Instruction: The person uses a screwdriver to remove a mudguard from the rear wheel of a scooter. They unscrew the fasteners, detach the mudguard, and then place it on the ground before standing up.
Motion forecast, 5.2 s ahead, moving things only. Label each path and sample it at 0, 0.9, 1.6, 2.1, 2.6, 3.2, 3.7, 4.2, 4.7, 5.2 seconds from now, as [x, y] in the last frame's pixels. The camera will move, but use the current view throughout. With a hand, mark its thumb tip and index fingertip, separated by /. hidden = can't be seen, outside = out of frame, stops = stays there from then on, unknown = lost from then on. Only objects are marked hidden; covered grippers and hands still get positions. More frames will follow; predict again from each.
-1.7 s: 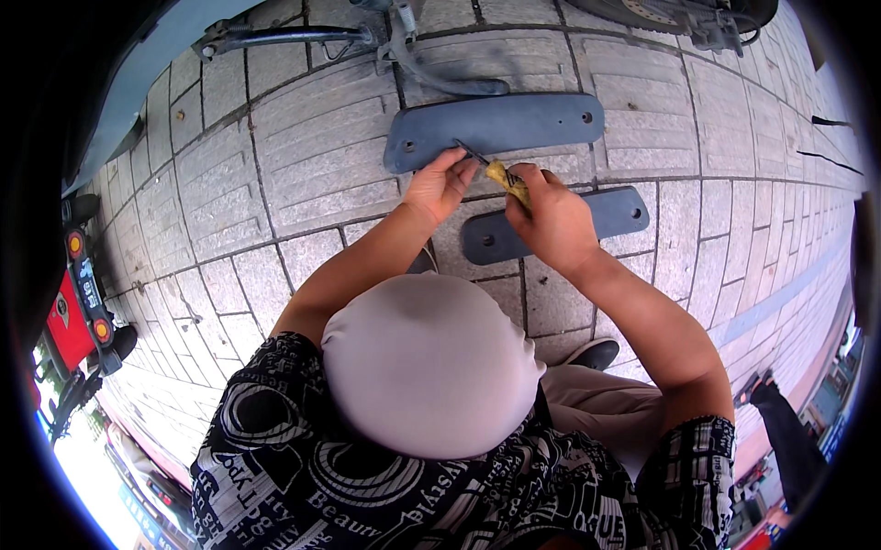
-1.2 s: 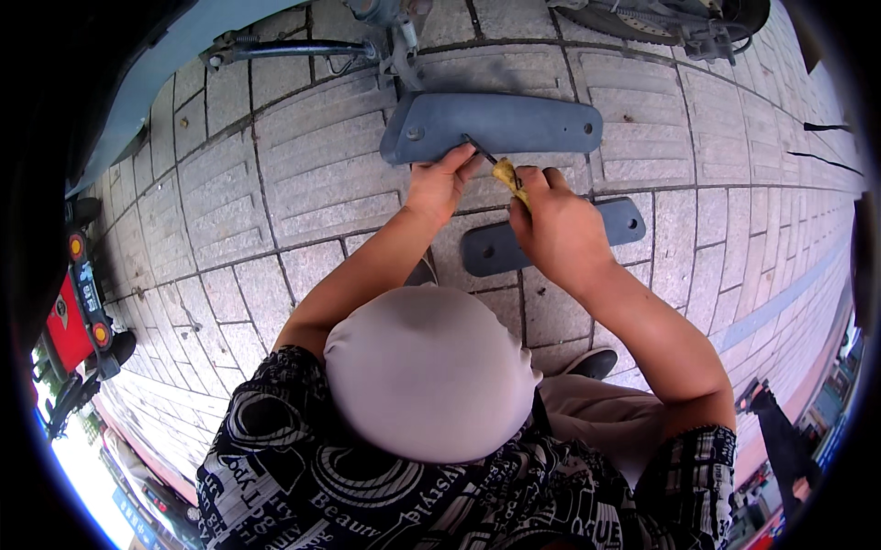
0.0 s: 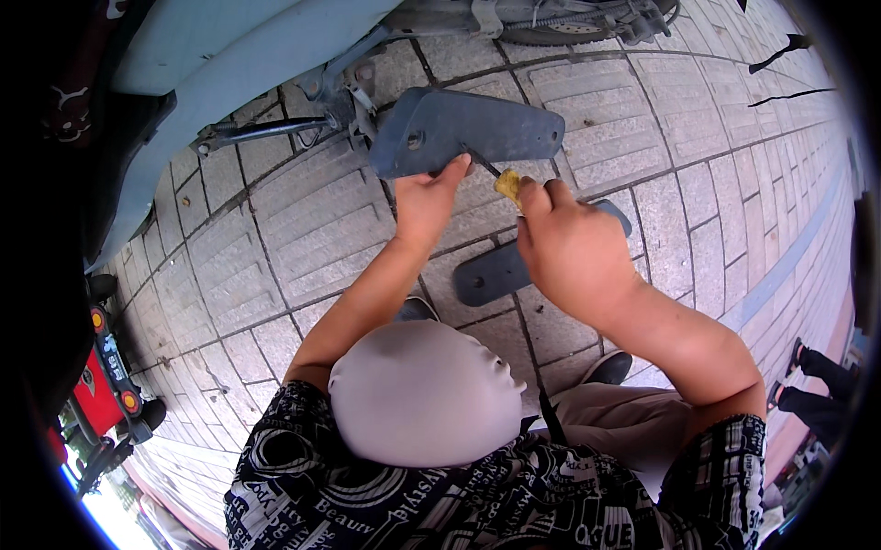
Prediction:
dark gray plastic mudguard panel: [471, 129] [486, 140] [508, 158] [527, 196] [535, 202] [535, 191] [545, 176] [567, 215] [556, 206] [519, 242]
dark gray plastic mudguard panel: [520, 264] [520, 264] [520, 264] [520, 264] [556, 248] [554, 238] [543, 189] [569, 223] [560, 214] [527, 250]
yellow-handled screwdriver: [512, 186] [512, 308] [502, 331] [529, 353] [540, 314] [551, 309] [561, 303] [579, 297] [580, 291] [570, 200]
left hand: [464, 161]/[458, 145] [421, 158]/[416, 152] [433, 179]/[438, 174] [483, 214]/[494, 224] [524, 288]/[535, 250] [515, 285]/[531, 230] [505, 238]/[505, 172] [520, 264]/[522, 230] [515, 254]/[511, 221] [502, 294]/[490, 259]
right hand: [538, 224]/[541, 193] [534, 316]/[527, 304] [523, 341]/[517, 330] [541, 359]/[535, 345] [549, 321]/[544, 307] [558, 315]/[555, 301] [570, 313]/[568, 297] [587, 307]/[584, 292] [585, 303]/[582, 291] [554, 185]/[549, 191]

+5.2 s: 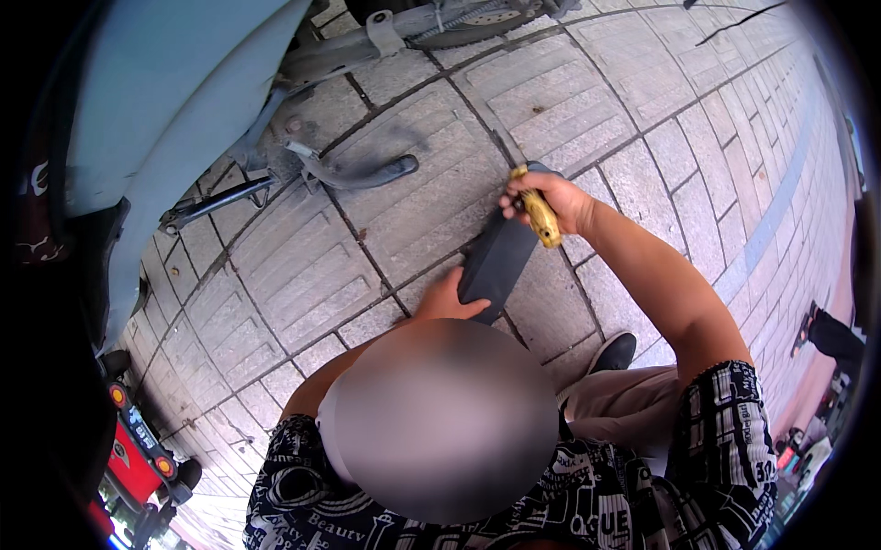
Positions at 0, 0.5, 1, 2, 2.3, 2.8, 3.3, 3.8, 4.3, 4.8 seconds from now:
dark gray plastic mudguard panel: [493, 247] [491, 259] [498, 248] [588, 233] [529, 250] [530, 348] [520, 466] [688, 533] hidden outside
dark gray plastic mudguard panel: [504, 253] [505, 264] [512, 255] [585, 250] [528, 263] [533, 359] [528, 467] [679, 524] [754, 536] [729, 522]
yellow-handled screwdriver: [530, 197] [465, 111] [468, 130] [650, 257] [621, 311] [583, 433] [569, 482] outside hidden hidden
left hand: [486, 303]/[468, 271] [484, 312]/[466, 279] [478, 313]/[465, 280] [572, 297]/[555, 235] [511, 305]/[502, 250] [518, 389]/[512, 324] [526, 481]/[501, 472] outside/[632, 548] unknown
right hand: [510, 185]/[507, 192] [458, 118]/[470, 112] [460, 142]/[470, 140] [632, 263]/[628, 273] [614, 329]/[613, 323] [583, 447]/[573, 443] [554, 480]/[550, 493] outside unknown

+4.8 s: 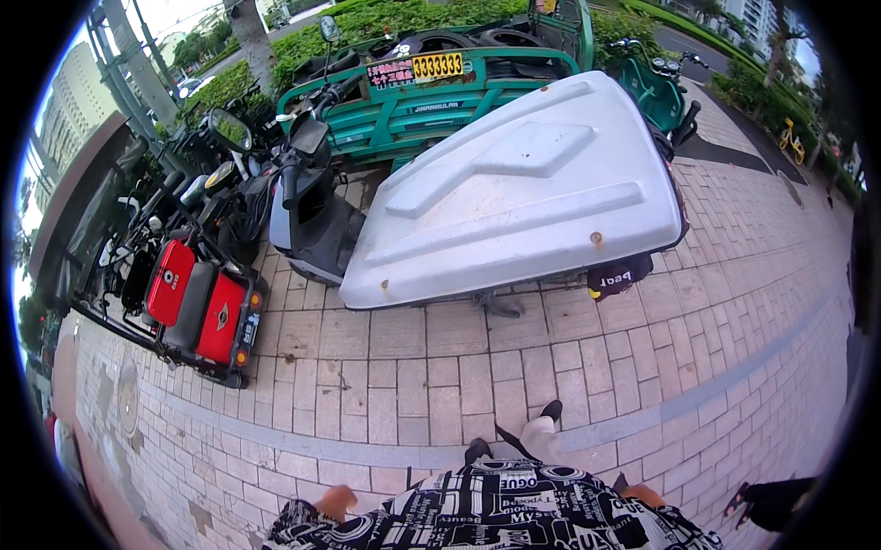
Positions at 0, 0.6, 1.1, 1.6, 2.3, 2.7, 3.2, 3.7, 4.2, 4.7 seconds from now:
dark gray plastic mudguard panel: [612, 414] [604, 440] [604, 457] [622, 456] [684, 362] [727, 367] [735, 352] [726, 326] [719, 357] [704, 486]
dark gray plastic mudguard panel: [614, 414] [607, 440] [607, 458] [624, 456] [686, 361] [728, 370] [739, 357] [729, 332] [709, 379] [701, 428]
yellow-handled screwdriver: hidden hidden [616, 477] [631, 475] [696, 416] [696, 445] [692, 419] [697, 384] [679, 417] [662, 509]
left hand: [383, 436]/[372, 435] [409, 464]/[406, 462] [411, 492]/[409, 491] [462, 433]/[459, 427] [676, 394]/[665, 385] [700, 415]/[699, 390] [699, 385]/[705, 363] [694, 353]/[696, 338] [697, 375]/[689, 375] [691, 429]/[686, 430]
right hand: [621, 504]/[618, 498] [608, 459]/[618, 452] [603, 485]/[612, 479] [618, 479]/[626, 477] [681, 410]/[679, 410] [693, 428]/[685, 430] [691, 399]/[681, 412] [694, 362]/[694, 373] [689, 392]/[678, 395] [678, 487]/[664, 490]

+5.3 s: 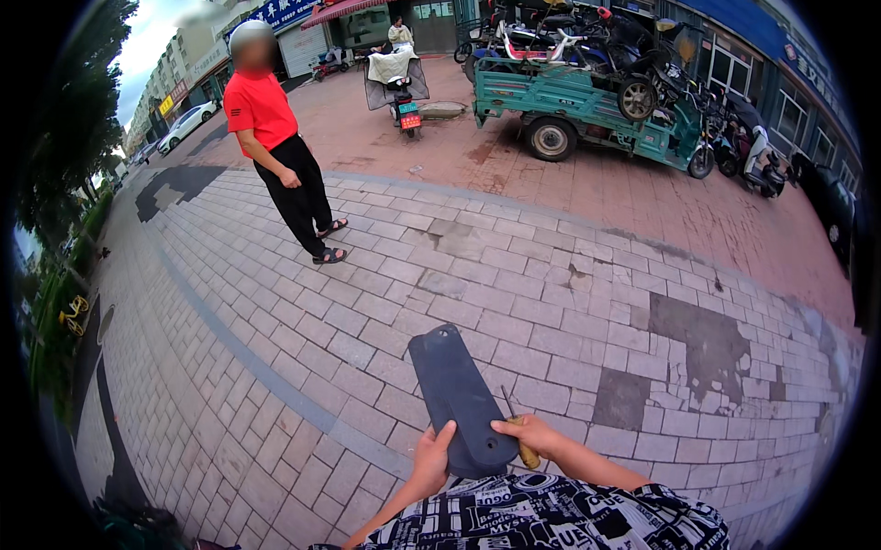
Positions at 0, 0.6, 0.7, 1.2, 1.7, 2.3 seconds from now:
dark gray plastic mudguard panel: [460, 396] [497, 248] [482, 240] [495, 283] [546, 230] [537, 210]
dark gray plastic mudguard panel: [435, 406] [435, 320] [438, 303] [470, 296] [528, 248] [524, 212]
yellow-handled screwdriver: [519, 429] [532, 305] [517, 301] [527, 309] [582, 259] [572, 234]
left hand: [450, 424]/[458, 421] [430, 325]/[441, 335] [428, 308]/[441, 318] [474, 294]/[481, 305] [529, 249]/[537, 263] [534, 214]/[536, 221]
right hand: [494, 424]/[493, 436] [510, 298]/[504, 307] [493, 296]/[489, 305] [510, 298]/[508, 310] [564, 251]/[561, 263] [558, 227]/[557, 237]

